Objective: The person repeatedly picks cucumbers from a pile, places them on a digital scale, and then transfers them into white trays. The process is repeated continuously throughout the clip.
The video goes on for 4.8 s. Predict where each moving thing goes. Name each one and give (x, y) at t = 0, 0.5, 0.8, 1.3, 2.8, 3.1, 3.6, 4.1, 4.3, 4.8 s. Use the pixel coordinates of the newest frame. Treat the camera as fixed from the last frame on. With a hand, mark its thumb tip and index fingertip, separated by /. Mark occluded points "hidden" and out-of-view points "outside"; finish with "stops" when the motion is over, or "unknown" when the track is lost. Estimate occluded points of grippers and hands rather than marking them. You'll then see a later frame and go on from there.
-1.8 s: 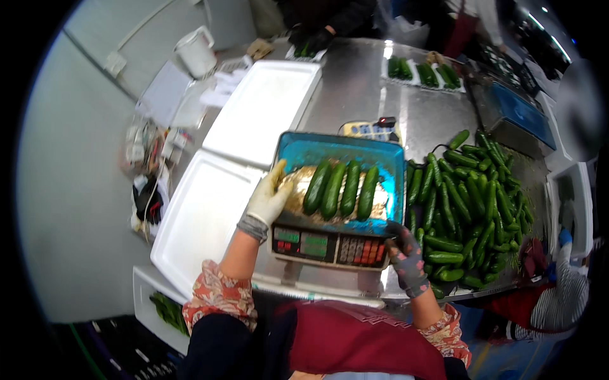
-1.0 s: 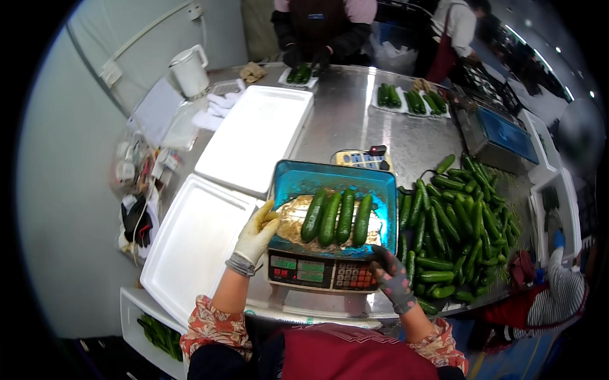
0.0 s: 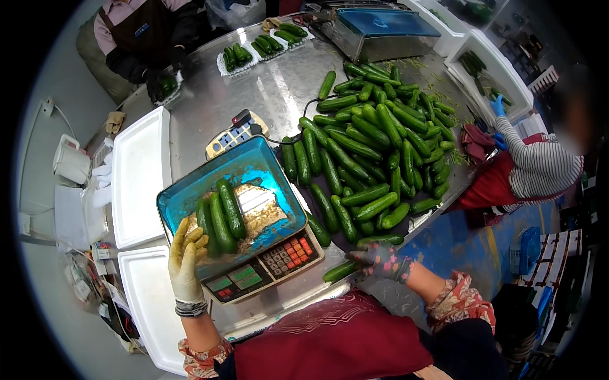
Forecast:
green cucumber: hidden hidden hidden (322, 188) (250, 225) (250, 225) (272, 215) (281, 196) (336, 170) (345, 172)
left hand: (191, 243)/(185, 222) (193, 254)/(190, 236) (191, 255)/(188, 237) (191, 253)/(190, 235) (188, 267)/(187, 249) (180, 268)/(181, 250) (178, 264)/(181, 246) (178, 242)/(183, 227) (180, 242)/(186, 228) (188, 254)/(194, 240)
right hand: (362, 266)/(352, 252) (370, 185)/(374, 173) (339, 196)/(338, 185) (317, 200)/(322, 181) (325, 213)/(320, 204) (321, 222)/(316, 212) (291, 206)/(289, 172) (289, 209)/(291, 170) (344, 189)/(344, 161) (372, 149)/(360, 149)

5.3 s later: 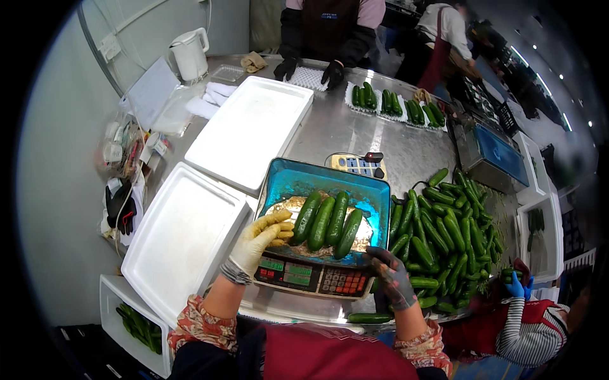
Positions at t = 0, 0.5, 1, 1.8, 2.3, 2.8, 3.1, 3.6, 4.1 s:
bunch of green cucumbers: (321, 220) (321, 220) (324, 219) (314, 186) (284, 172) (248, 134) (257, 134) (266, 124) hidden
green cucumber: (348, 234) (348, 234) (350, 231) (325, 192) (301, 150) (264, 120) (262, 124) (276, 99) hidden
left hand: (277, 227)/(287, 217) (267, 223)/(276, 213) (306, 209)/(305, 207) (315, 197)/(325, 188) (272, 167)/(297, 158) (235, 127)/(250, 121) (248, 123)/(257, 122) (248, 124)/(253, 129) (279, 164)/(293, 165)
right hand: (375, 261)/(368, 249) (384, 280)/(376, 271) (369, 225)/(362, 221) (316, 213)/(323, 184) (292, 161)/(304, 136) (331, 157)/(329, 146) (395, 223)/(391, 212) (392, 272)/(390, 261) (427, 247)/(434, 238)

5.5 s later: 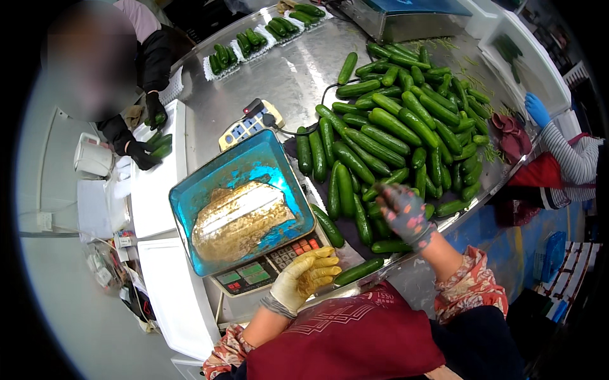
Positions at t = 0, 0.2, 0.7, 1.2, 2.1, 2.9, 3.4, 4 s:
green cucumber: (346, 189) (340, 184) (331, 258) (314, 269) (318, 249) (279, 273) (287, 278) (288, 277)
green cucumber: (334, 192) (334, 192) (334, 192) (334, 192) (299, 259) (264, 287) (273, 289) (275, 287)
green cucumber: (327, 225) (327, 225) (327, 225) (327, 225) (327, 225) (323, 220) (335, 198) (353, 225)
left hand: (310, 257)/(329, 251) (318, 260)/(335, 255) (342, 262)/(351, 248) (329, 270)/(346, 253) (306, 286)/(327, 254) (247, 293)/(288, 253) (259, 298)/(297, 262) (259, 296)/(302, 260)
right hand: (382, 204)/(379, 186) (343, 213)/(345, 183) (336, 181)/(338, 157) (360, 207)/(352, 176) (322, 291)/(308, 258) (340, 233)/(335, 207) (355, 211)/(348, 194) (365, 244)/(368, 217)

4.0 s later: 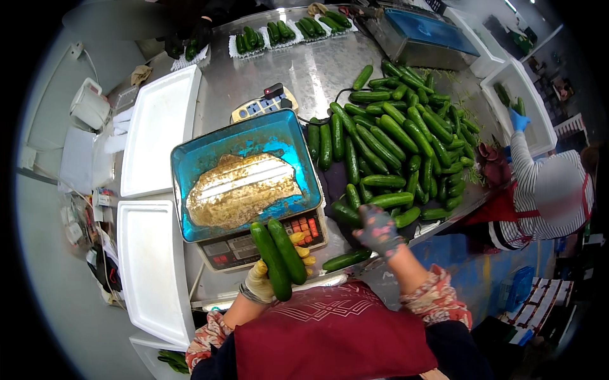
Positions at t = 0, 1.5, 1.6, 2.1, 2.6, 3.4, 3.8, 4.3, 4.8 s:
green cucumber: (346, 259) (346, 259) (346, 259) (362, 252) (265, 163) (272, 173) (272, 173) (272, 173) (286, 163)
green cucumber: (286, 251) (221, 192) (220, 191) (217, 192) (217, 192) (217, 192) (217, 192) (220, 178) (221, 191)
green cucumber: (271, 260) (206, 186) (206, 186) (206, 195) (206, 195) (206, 195) (206, 195) (207, 183) (207, 194)
green cucumber: (347, 215) (321, 175) (337, 178) (411, 225) (390, 225) (347, 225) (344, 228) (340, 229) (334, 230)
left hand: (258, 265)/(300, 238) (210, 192)/(201, 166) (208, 192)/(200, 164) (357, 263)/(351, 251) (281, 195)/(281, 183) (316, 285)/(322, 269) (300, 278)/(306, 260) (254, 202)/(229, 167) (293, 196)/(300, 165)
right hand: (355, 235)/(361, 211) (330, 206)/(327, 180) (349, 210)/(343, 182) (406, 246)/(408, 225) (378, 242)/(385, 222) (349, 244)/(345, 217) (353, 239)/(351, 217) (324, 243)/(315, 226) (304, 267)/(295, 248)

